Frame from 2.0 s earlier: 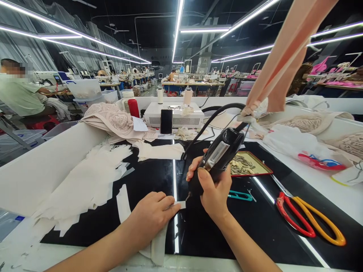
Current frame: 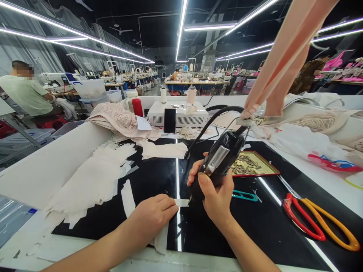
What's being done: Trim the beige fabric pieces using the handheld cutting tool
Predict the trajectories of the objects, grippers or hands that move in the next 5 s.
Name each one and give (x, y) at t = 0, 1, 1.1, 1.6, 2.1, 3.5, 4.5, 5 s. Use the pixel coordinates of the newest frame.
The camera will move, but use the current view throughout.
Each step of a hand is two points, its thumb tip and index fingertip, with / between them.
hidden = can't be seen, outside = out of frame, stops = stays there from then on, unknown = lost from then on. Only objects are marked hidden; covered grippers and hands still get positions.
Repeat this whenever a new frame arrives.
black handheld cutting tool: (218, 163) (204, 157) (203, 157) (215, 158) (209, 164) (228, 178) (207, 167) (198, 163)
beige fabric piece: (153, 219) (155, 220) (155, 221) (154, 220) (153, 220) (154, 209) stops
left hand: (168, 211)/(180, 212) (172, 209)/(178, 210) (173, 209)/(178, 210) (169, 209)/(179, 212) (169, 209)/(179, 211) (157, 214)/(169, 215) (187, 254)/(179, 215) (182, 256)/(178, 217)
right hand: (195, 170)/(205, 162) (186, 164)/(194, 152) (186, 164)/(193, 152) (194, 164)/(203, 153) (190, 171)/(197, 158) (197, 187)/(209, 172) (184, 175)/(195, 162) (179, 171)/(188, 159)

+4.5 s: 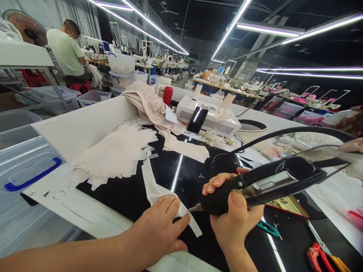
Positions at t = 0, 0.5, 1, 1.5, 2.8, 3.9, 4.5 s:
black handheld cutting tool: (261, 185) (247, 177) (236, 168) (233, 167) (313, 209) (301, 210) (300, 211)
beige fabric piece: (164, 196) (162, 196) (161, 192) (161, 192) (175, 206) stops
left hand: (186, 251)/(189, 214) (181, 251)/(187, 216) (184, 249)/(187, 214) (184, 246)/(188, 214) (170, 217)/(169, 211) (190, 221)/(192, 229) (187, 225)/(181, 227)
right hand: (228, 184)/(238, 173) (221, 177)/(229, 167) (211, 169)/(218, 164) (208, 167)/(215, 166) (273, 209)/(269, 190) (256, 206)/(261, 190) (255, 207)/(262, 192)

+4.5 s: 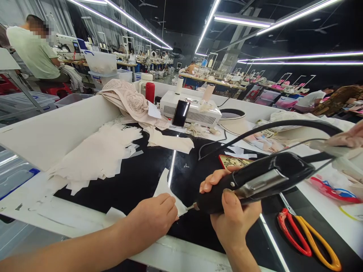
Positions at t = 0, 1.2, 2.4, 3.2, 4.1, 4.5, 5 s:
black handheld cutting tool: (255, 182) (254, 183) (233, 166) (221, 161) (224, 164) (221, 160) (210, 154)
beige fabric piece: (162, 199) (161, 198) (167, 204) (168, 205) (155, 221) (158, 219) (158, 220)
left hand: (175, 214)/(169, 217) (180, 229)/(181, 208) (180, 229)/(184, 207) (179, 229)/(181, 204) (162, 214)/(170, 198) stops
right hand: (221, 185)/(229, 172) (219, 185)/(228, 172) (208, 169)/(214, 160) (198, 163)/(207, 156) (198, 167)/(207, 158) (196, 162)/(205, 154) (189, 158)/(199, 151)

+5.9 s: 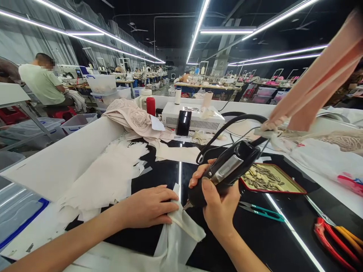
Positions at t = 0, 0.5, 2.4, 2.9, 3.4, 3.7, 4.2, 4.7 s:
black handheld cutting tool: (225, 170) (223, 164) (276, 162) stops
beige fabric piece: (179, 230) (178, 231) (179, 236) (171, 204) (175, 167) (174, 154) (175, 155) (179, 156)
left hand: (172, 224)/(178, 212) (173, 224)/(178, 212) (183, 216)/(182, 220) (149, 168)/(162, 181) unknown
right hand: (200, 175)/(211, 167) (198, 168)/(207, 162) (185, 190)/(167, 207) (163, 179)/(165, 185) (174, 158)/(176, 164) (186, 150)/(186, 153) (186, 154)/(188, 152) (192, 156)/(188, 153)

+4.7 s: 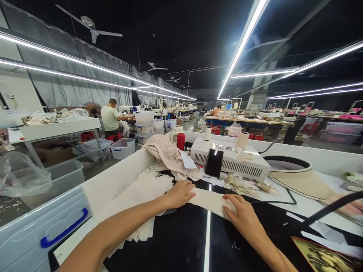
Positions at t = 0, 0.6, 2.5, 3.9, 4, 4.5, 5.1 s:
beige fabric piece: hidden (140, 199) outside outside outside outside (191, 234)
left hand: (195, 195)/(196, 188) (148, 182)/(145, 178) outside outside outside outside (164, 235)/(166, 236)
right hand: (225, 205)/(221, 199) (208, 220)/(204, 217) outside outside outside outside/(222, 271) (231, 261)/(224, 255)

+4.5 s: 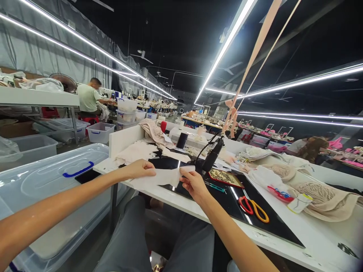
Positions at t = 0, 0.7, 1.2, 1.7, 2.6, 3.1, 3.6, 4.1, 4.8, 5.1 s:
black handheld cutting tool: (213, 156) (213, 156) (213, 156) (216, 152) (195, 143) stops
beige fabric piece: (164, 177) (169, 160) (168, 182) (160, 185) (160, 185) (159, 183) stops
left hand: (159, 175)/(154, 177) (158, 158)/(157, 161) (172, 177)/(171, 179) (173, 186)/(175, 189) (181, 184)/(179, 187) (181, 180)/(182, 184) (180, 182)/(181, 185) stops
right hand: (181, 167)/(180, 168) (183, 160)/(181, 162) unknown

